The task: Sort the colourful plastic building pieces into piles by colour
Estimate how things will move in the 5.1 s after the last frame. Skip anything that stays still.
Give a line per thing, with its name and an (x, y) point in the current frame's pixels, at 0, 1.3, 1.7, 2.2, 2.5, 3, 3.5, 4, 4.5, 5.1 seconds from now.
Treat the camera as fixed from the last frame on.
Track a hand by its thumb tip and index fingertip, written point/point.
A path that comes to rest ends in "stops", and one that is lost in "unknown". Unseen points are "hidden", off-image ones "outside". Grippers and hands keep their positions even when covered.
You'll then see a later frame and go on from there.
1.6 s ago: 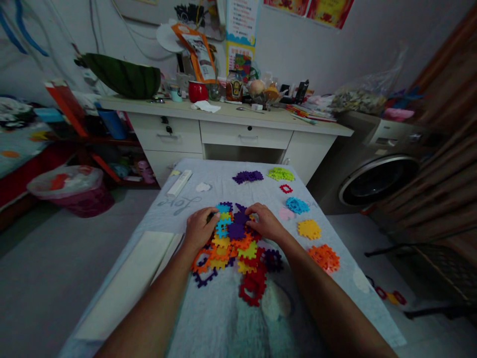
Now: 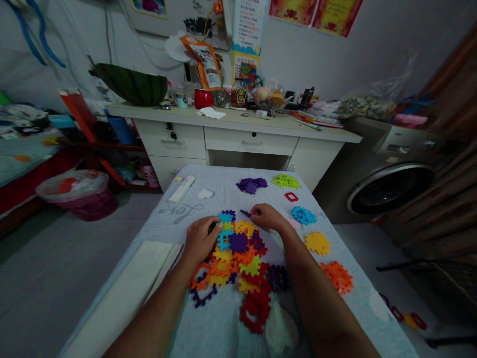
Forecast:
purple triangular piece: (247, 213) (257, 192) hidden hidden hidden hidden hidden hidden hidden hidden
solid purple square piece: (238, 243) (238, 243) (238, 243) (238, 243) (238, 244) (245, 225) (260, 209) (260, 192) (256, 190) hidden
right hand: (255, 218)/(253, 219) (259, 194)/(259, 190) (260, 204)/(260, 199) (246, 238)/(242, 227) (243, 247)/(241, 236) (250, 222)/(252, 217) (267, 209)/(268, 205) (267, 191)/(262, 188) (262, 199)/(257, 195) (241, 212)/(236, 207)

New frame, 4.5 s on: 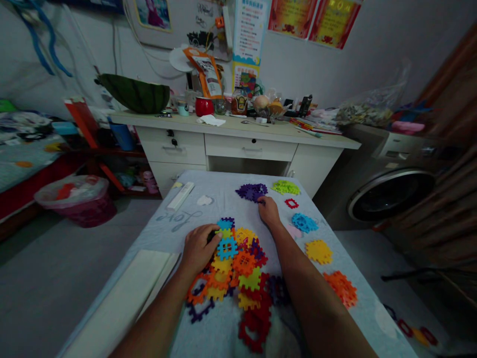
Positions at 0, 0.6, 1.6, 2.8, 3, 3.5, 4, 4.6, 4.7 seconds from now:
dark purple toothed piece: (227, 221) (227, 221) (231, 217) (260, 198) stops
small light blue piece: (224, 225) (224, 225) (224, 225) (224, 225) (224, 225) (224, 225) (225, 229) (243, 215) (244, 219)
right hand: (262, 206)/(257, 201) (240, 219)/(236, 214) (236, 224)/(236, 218) (266, 203)/(262, 199) (266, 206)/(262, 201) (238, 221)/(233, 217) (231, 229)/(223, 219) (250, 218)/(242, 213) (251, 221)/(242, 215)

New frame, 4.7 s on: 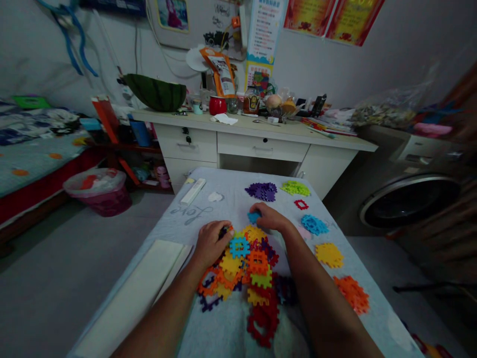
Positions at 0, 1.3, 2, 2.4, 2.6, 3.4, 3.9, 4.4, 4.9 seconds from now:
small light blue piece: (254, 217) (327, 219) hidden hidden hidden hidden hidden hidden hidden
light blue square piece: (239, 247) (239, 247) (239, 247) (239, 246) (242, 245) (329, 226) (322, 225) (327, 229) (327, 229)
right hand: (260, 219)/(252, 213) (325, 223)/(330, 221) (270, 244)/(267, 233) (243, 260)/(242, 238) (247, 256)/(246, 238) (330, 228)/(337, 229) (327, 224)/(330, 226) (275, 246)/(271, 238) (271, 250)/(263, 237)

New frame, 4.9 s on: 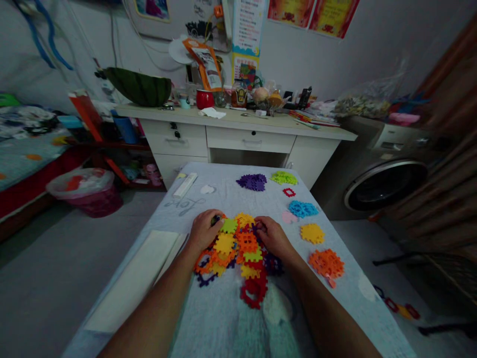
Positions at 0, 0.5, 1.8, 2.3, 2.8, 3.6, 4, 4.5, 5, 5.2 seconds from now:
purple openwork piece: (257, 229) (263, 207) hidden (257, 187) (249, 188) (249, 188) hidden hidden hidden hidden
yellow frame piece: (242, 220) (242, 220) (242, 220) (242, 220) (242, 220) (242, 220) (242, 220) (241, 218) (271, 213) (304, 215)
right hand: (261, 232)/(254, 222) (267, 203)/(266, 199) unknown

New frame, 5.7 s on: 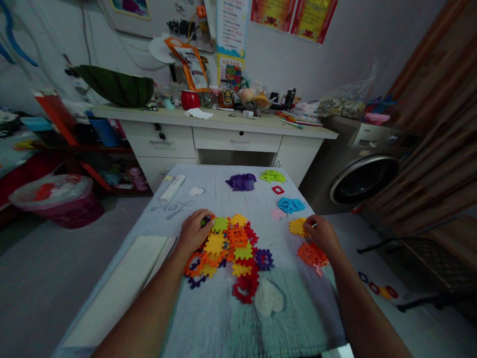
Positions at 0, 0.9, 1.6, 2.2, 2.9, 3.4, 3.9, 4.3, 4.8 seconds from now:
orange square piece: (238, 237) (238, 237) (243, 238) (318, 243) (314, 251) (316, 254) (316, 254) hidden hidden
orange toothed piece: hidden hidden hidden (244, 239) (244, 239) (245, 233) (246, 228) (262, 228) (266, 223)
left hand: (212, 221)/(213, 218) (208, 219)/(208, 218) (207, 217)/(207, 218) (220, 244)/(212, 221) (244, 304)/(249, 254) (240, 281)/(244, 248) (237, 268)/(235, 237) (237, 272)/(241, 248) (242, 272)/(243, 251)
right hand: (307, 225)/(306, 226) (237, 250)/(236, 232) (240, 244)/(239, 225) (318, 246)/(316, 236) (307, 254)/(313, 238) (250, 249)/(247, 230) (247, 232)/(245, 231) (274, 225)/(272, 228) (271, 224)/(267, 226)

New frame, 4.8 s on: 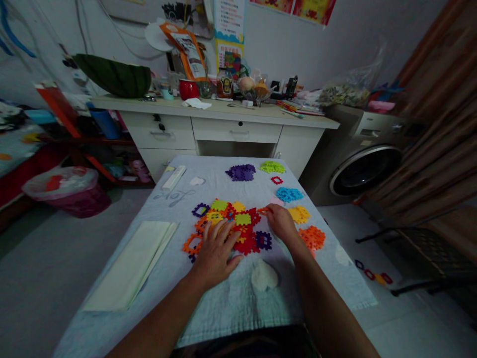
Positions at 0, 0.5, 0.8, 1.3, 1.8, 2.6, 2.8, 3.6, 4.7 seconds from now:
orange toothed piece: (263, 211) (295, 233) (303, 238) (313, 236) (313, 236) (313, 236) (313, 236) (313, 236) hidden
purple square window piece: (262, 241) (262, 241) (262, 241) (262, 241) (268, 225) (250, 176) (246, 169) stops
red toothed piece: (253, 216) (253, 216) (253, 216) (253, 216) (253, 216) (253, 216) (253, 216) (253, 216) (270, 190)
left hand: (239, 254)/(241, 235) (254, 268)/(262, 254) (254, 266)/(259, 248) (252, 261)/(257, 245) (216, 227)/(218, 216) (206, 217)/(206, 211) stops
right hand: (268, 212)/(265, 214) (299, 231)/(293, 229) (305, 235)/(303, 232) (273, 236)/(272, 226) (269, 236)/(265, 221) (251, 182)/(251, 173) (248, 174)/(248, 167) (235, 206)/(232, 202) (278, 191)/(279, 190)

